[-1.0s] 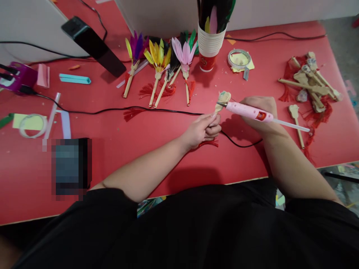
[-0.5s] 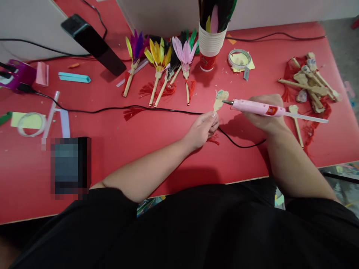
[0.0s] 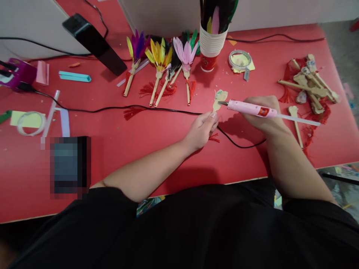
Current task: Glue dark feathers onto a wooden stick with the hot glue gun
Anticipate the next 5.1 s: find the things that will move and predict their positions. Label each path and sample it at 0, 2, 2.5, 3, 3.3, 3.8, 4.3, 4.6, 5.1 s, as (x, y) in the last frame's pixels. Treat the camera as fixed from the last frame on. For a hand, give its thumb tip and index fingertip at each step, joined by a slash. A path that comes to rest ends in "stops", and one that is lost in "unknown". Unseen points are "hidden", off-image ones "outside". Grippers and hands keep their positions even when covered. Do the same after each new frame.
pink hot glue gun: (251, 109) (255, 104) (258, 105) (254, 105) (252, 105) (244, 106) (243, 106) stops
right hand: (237, 110)/(244, 116) (232, 106)/(251, 112) (235, 105)/(252, 112) unknown

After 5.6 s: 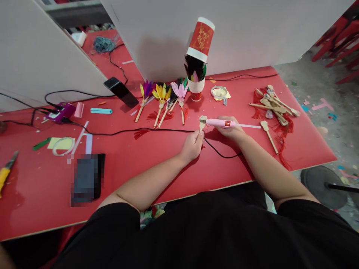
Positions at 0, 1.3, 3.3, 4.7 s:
pink hot glue gun: (220, 123) (219, 125) (228, 134) (228, 138)
wooden stick with flat head and red tassel: (201, 128) (200, 128) hidden (209, 142)
right hand: (212, 125)/(220, 128) (214, 127)/(216, 128) (219, 141)/(224, 139) (218, 142)/(223, 140)

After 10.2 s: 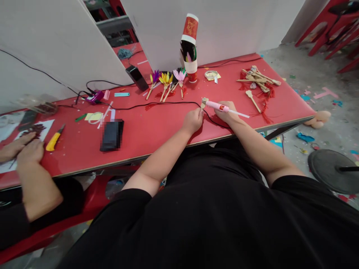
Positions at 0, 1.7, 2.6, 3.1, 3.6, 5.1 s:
pink hot glue gun: hidden (217, 105) (215, 102) (216, 102) hidden (211, 111)

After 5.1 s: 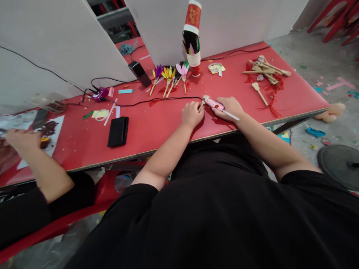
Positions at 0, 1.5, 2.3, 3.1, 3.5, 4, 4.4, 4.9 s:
left hand: (203, 107)/(202, 109) (198, 114)/(194, 111) (199, 104)/(199, 109) stops

